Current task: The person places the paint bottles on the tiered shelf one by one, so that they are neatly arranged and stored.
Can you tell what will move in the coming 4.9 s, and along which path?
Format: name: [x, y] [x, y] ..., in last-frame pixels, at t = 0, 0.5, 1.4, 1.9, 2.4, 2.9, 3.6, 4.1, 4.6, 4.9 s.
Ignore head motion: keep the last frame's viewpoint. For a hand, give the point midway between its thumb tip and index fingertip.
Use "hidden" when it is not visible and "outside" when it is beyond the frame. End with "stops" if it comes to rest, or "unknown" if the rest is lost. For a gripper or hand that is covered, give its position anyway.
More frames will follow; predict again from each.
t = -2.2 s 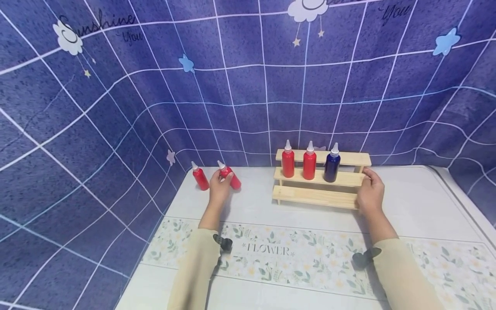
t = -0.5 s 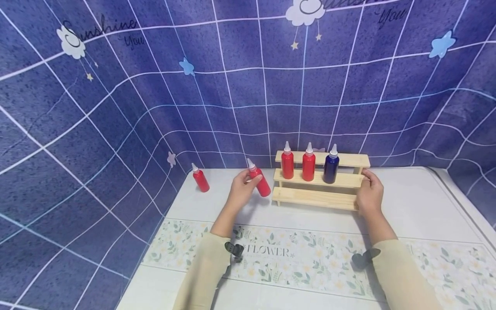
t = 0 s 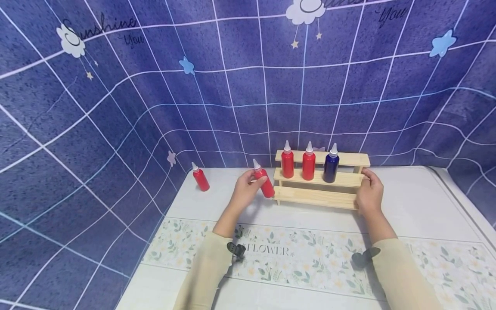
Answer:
red paint bottle: [264, 182] [269, 183] [277, 184] [284, 187] [291, 189] [299, 189] [306, 191] [309, 192] [313, 193] [316, 193]
left hand: [259, 173] [264, 175] [274, 177] [280, 179] [288, 180] [297, 181] [303, 183] [306, 184] [310, 186] [313, 186]

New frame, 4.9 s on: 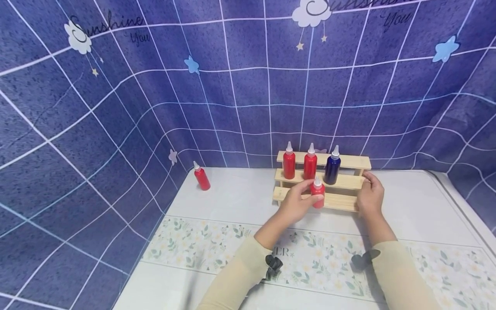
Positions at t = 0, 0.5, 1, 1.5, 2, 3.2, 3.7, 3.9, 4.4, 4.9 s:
red paint bottle: [318, 195] [320, 193] [326, 193] [332, 191] [336, 187] [349, 177] [351, 173] [354, 172] [359, 170] [360, 169]
left hand: [314, 187] [316, 185] [322, 184] [329, 183] [334, 180] [345, 173] [344, 171] [347, 171] [351, 172] [352, 174]

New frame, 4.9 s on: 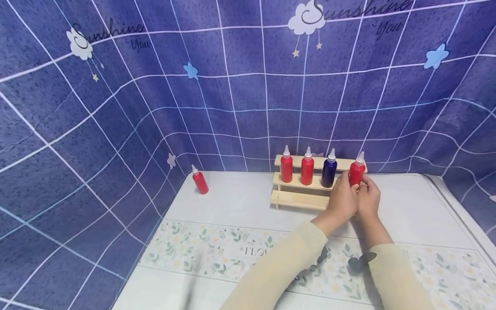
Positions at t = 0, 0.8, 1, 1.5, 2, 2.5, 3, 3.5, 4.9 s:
left hand: [348, 177] [345, 177] [345, 176] [341, 176] [340, 182] [338, 193] [331, 200] [324, 206] [293, 203]

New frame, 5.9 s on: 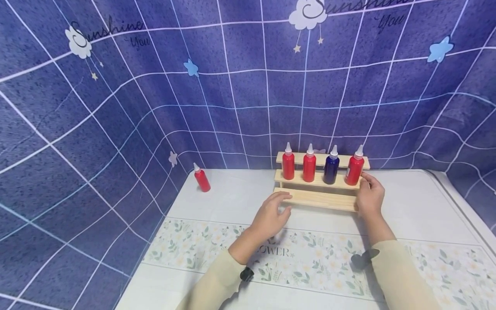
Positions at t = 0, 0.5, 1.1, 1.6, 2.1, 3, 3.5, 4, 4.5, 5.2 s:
left hand: [286, 201] [285, 201] [277, 198] [269, 193] [262, 191] [244, 182] [236, 177] [226, 176] [220, 177] [213, 176]

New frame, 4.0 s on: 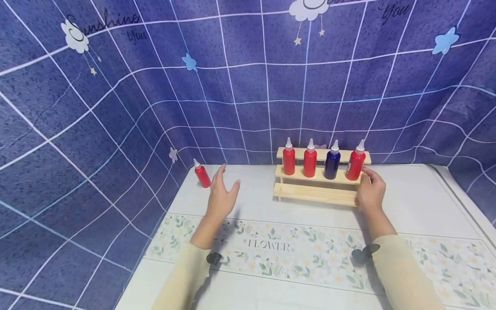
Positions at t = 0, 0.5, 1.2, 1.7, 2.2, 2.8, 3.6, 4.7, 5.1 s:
left hand: [226, 172] [220, 173] [213, 172] [203, 171] [192, 169] [188, 166] [193, 170] [197, 177] [201, 176]

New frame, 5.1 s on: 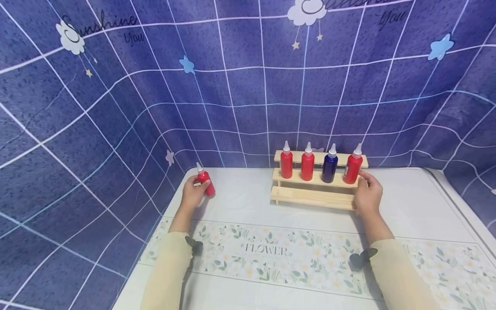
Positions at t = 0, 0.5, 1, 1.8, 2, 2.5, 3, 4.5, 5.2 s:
red paint bottle: [206, 183] [211, 180] [216, 181] [222, 181] [224, 181] [226, 183] [231, 183] [258, 187] [267, 189]
left hand: [199, 178] [205, 177] [210, 177] [217, 178] [218, 178] [220, 179] [225, 178] [254, 182] [263, 183]

